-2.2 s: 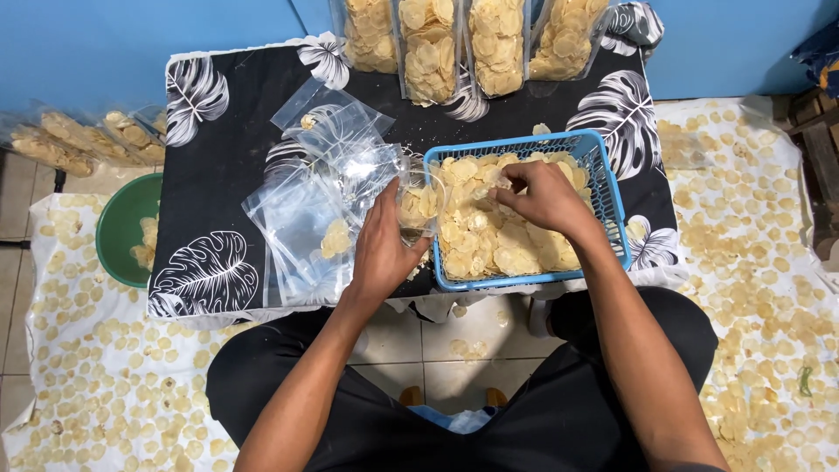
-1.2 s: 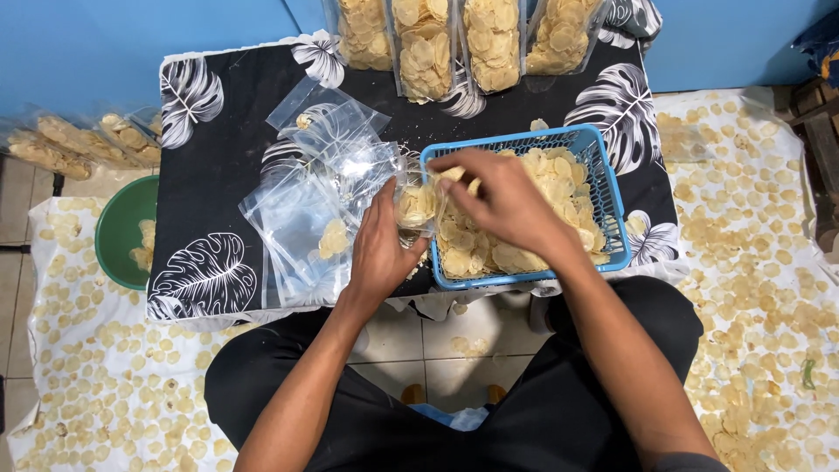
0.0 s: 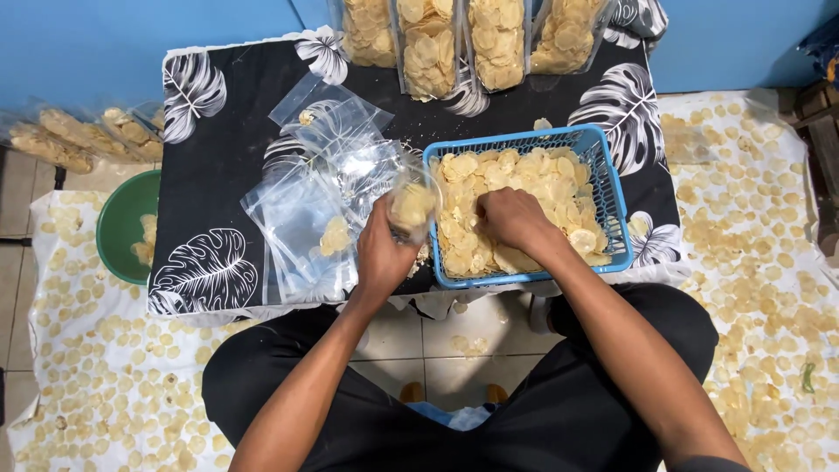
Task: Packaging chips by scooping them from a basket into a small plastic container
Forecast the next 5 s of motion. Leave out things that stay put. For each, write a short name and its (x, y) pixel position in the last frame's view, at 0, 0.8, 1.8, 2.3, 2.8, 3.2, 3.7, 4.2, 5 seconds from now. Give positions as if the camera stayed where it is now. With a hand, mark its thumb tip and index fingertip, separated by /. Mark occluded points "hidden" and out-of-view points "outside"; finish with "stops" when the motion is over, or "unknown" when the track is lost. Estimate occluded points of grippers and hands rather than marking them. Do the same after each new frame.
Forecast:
small clear plastic pouch of chips: (412, 207) (415, 209) (418, 210) (409, 205) (423, 218) stops
left hand: (432, 223)/(398, 194) (424, 237)/(402, 205) (423, 238)/(400, 201) (411, 234)/(391, 199) (410, 244)/(398, 206) stops
right hand: (485, 227)/(485, 219) (509, 197)/(505, 194) (441, 184)/(437, 183) (505, 175)/(499, 163) (490, 212)/(488, 204) (476, 222)/(468, 208) (477, 172)/(477, 160) (483, 175)/(472, 160) (494, 235)/(490, 226)

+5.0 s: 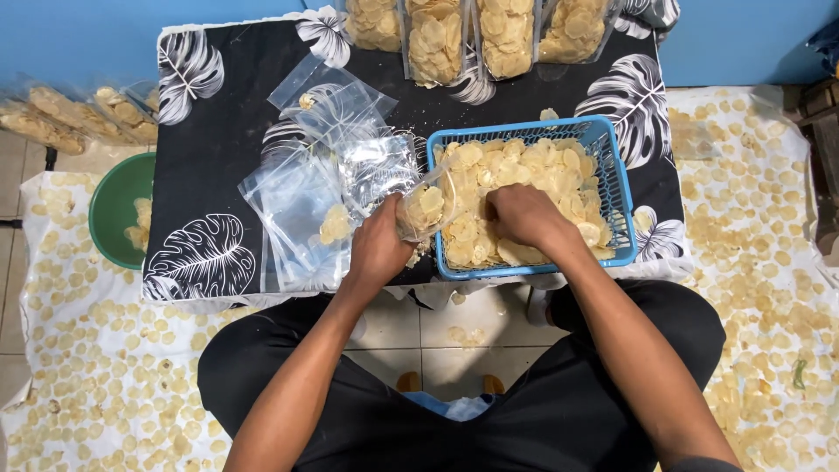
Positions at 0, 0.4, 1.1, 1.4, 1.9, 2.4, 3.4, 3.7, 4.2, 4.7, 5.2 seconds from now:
right hand: (497, 227)/(493, 218) (501, 225)/(489, 220) (493, 211)/(498, 217) (494, 168)/(490, 167) (472, 166)/(457, 160) (485, 221)/(479, 214) (501, 226)/(495, 224) (496, 231)/(475, 226) (497, 188)/(490, 180) (481, 173)/(471, 165) (477, 230)/(464, 209)

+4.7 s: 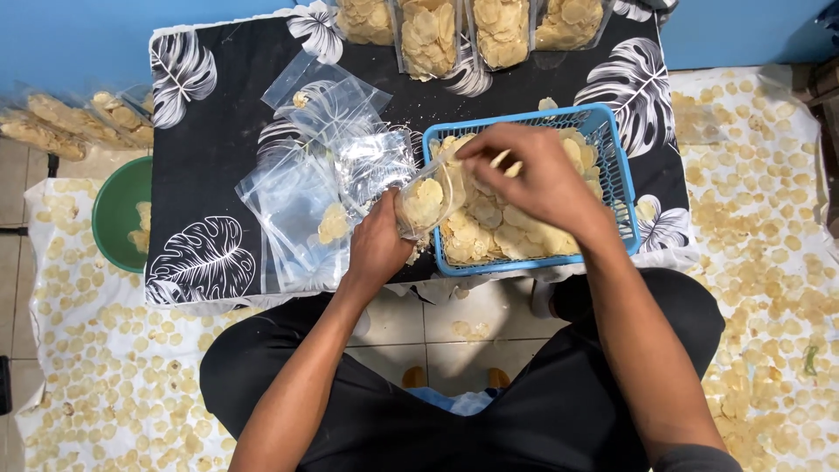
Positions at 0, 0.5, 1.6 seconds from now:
right hand: (475, 168)/(464, 160) (475, 225)/(462, 203) (477, 167)/(459, 151)

